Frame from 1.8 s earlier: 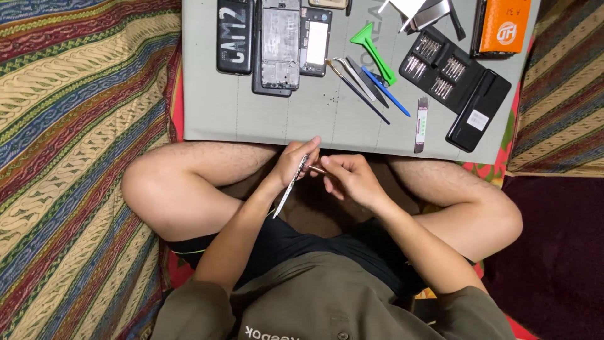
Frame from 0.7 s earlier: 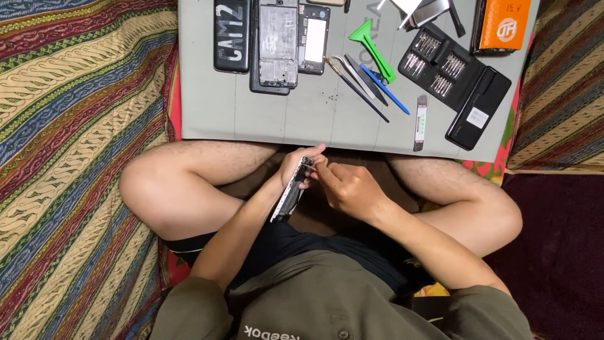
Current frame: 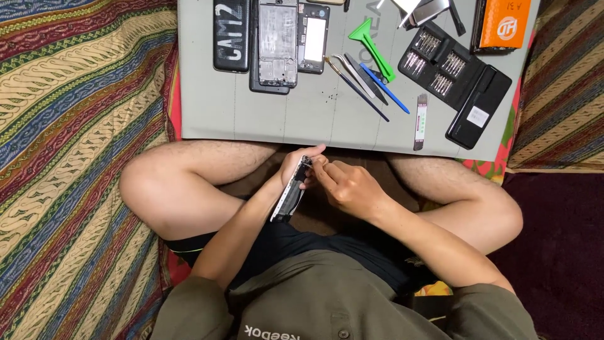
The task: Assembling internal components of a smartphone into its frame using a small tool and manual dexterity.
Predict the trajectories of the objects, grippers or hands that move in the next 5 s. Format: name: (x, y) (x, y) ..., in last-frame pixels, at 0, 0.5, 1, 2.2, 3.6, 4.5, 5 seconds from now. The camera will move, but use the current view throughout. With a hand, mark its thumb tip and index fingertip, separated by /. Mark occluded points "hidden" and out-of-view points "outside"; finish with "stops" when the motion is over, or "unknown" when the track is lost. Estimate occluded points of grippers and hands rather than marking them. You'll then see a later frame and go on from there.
small copper-colored screwdriver: (313, 168) (312, 166) (321, 173) (322, 176) (330, 173) stops
right hand: (326, 169)/(316, 162) (327, 166)/(316, 161) (309, 171)/(310, 164) (311, 169)/(313, 172) (320, 172)/(323, 170) (324, 164)/(328, 171) (317, 169)/(320, 167)

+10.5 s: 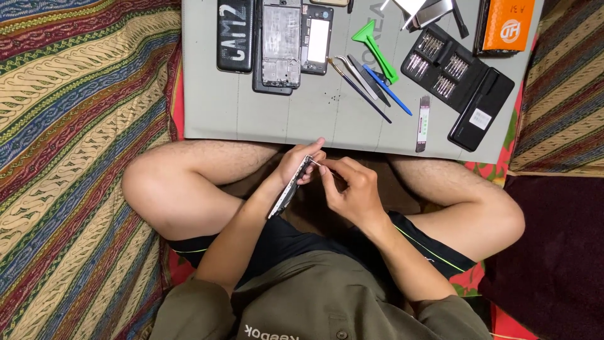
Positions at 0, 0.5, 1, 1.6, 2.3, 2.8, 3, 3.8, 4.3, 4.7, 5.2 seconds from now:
small copper-colored screwdriver: (327, 169) (329, 170) (330, 171) (329, 170) (328, 170) (328, 171) (327, 169) (324, 169) (325, 169) (347, 134) (347, 118)
left hand: (320, 138)/(311, 166) (322, 138)/(312, 166) (319, 138)/(310, 167) (320, 137)/(311, 168) (319, 138)/(310, 166) (318, 137)/(312, 166) (318, 137)/(315, 165) (317, 134)/(315, 161) (315, 134)/(318, 160) (307, 129)/(303, 163) (307, 130)/(304, 164)
right hand: (324, 166)/(319, 165) (318, 167)/(321, 160) (316, 169)/(321, 161) (320, 165)/(319, 162) (318, 167)/(321, 162) (318, 166)/(315, 162) (315, 169)/(312, 160) (314, 166)/(311, 159) (315, 165)/(312, 157) (336, 127)/(335, 118) (342, 114)/(338, 106)

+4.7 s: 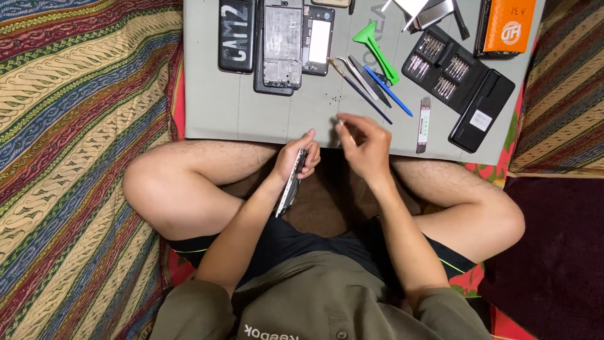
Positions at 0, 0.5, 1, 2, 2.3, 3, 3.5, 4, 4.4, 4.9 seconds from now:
opened smartphone frame with white edges: (292, 182) (292, 183) (292, 183) (291, 183) (287, 180) (285, 180) (287, 182) (285, 187) (292, 219) (298, 249)
small copper-colored screwdriver: (350, 133) (351, 118) (352, 118) (354, 118) (358, 131) (316, 167) (318, 169) (323, 178) (329, 222) (346, 286)
left hand: (310, 128)/(305, 162) (311, 129)/(307, 163) (310, 128)/(306, 162) (309, 128)/(305, 161) (303, 124)/(301, 158) (307, 124)/(299, 157) (312, 128)/(302, 158) (318, 133)/(304, 163) (326, 174)/(310, 200) (336, 208)/(319, 230)
right hand: (339, 126)/(339, 117) (346, 113)/(341, 105) (346, 114)/(348, 101) (348, 112)/(348, 98) (350, 124)/(354, 117) (308, 164)/(307, 157) (307, 167)/(308, 159) (316, 175)/(316, 167) (328, 222)/(326, 217) (338, 283)/(343, 289)

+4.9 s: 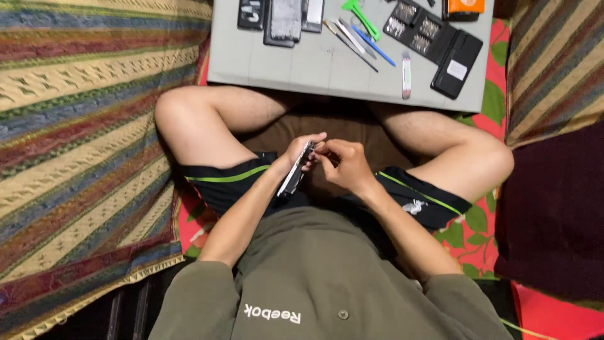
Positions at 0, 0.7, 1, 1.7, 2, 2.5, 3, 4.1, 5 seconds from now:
opened smartphone frame with white edges: (295, 170) (299, 201) (302, 206) (297, 203) (297, 206) (298, 207) (297, 204) stops
small copper-colored screwdriver: (324, 156) (328, 180) (329, 186) (321, 190) (328, 192) (328, 193) (319, 189) (321, 192) (336, 193)
left hand: (321, 129)/(311, 151) (325, 150)/(314, 179) (324, 153)/(315, 185) (320, 153)/(311, 184) (317, 151)/(310, 183) (321, 154)/(312, 186) (319, 154)/(311, 184) (313, 150)/(306, 181) (313, 149)/(310, 177)
right hand: (318, 156)/(321, 156) (326, 182)/(327, 177) (332, 186)/(332, 189) (330, 191)/(319, 184) (323, 191)/(323, 186) (325, 191)/(321, 196) (331, 187)/(321, 177) (321, 192)/(317, 196) (315, 191)/(327, 189)

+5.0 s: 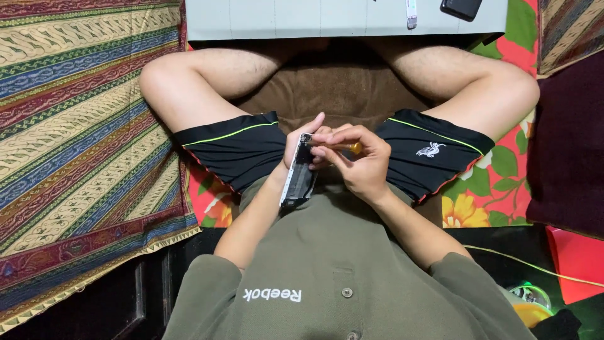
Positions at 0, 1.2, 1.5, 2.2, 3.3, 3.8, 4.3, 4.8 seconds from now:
opened smartphone frame with white edges: (299, 171) (324, 218) stops
small copper-colored screwdriver: (336, 146) (355, 166) (360, 167) (365, 177) (363, 172) (367, 173) (362, 168) (354, 165)
left hand: (317, 111)/(315, 142) (290, 152)/(362, 170) (300, 153)/(363, 183) (312, 155)/(353, 199) (307, 151)/(349, 176) (306, 149)/(352, 178) (309, 150)/(350, 181) (307, 155)/(347, 177)
right hand: (312, 147)/(326, 143) (335, 174)/(336, 168) (341, 170)/(346, 169) (344, 180)/(343, 182) (353, 171)/(346, 168) (353, 174)/(348, 143) (358, 174)/(361, 163) (352, 168)/(346, 151)

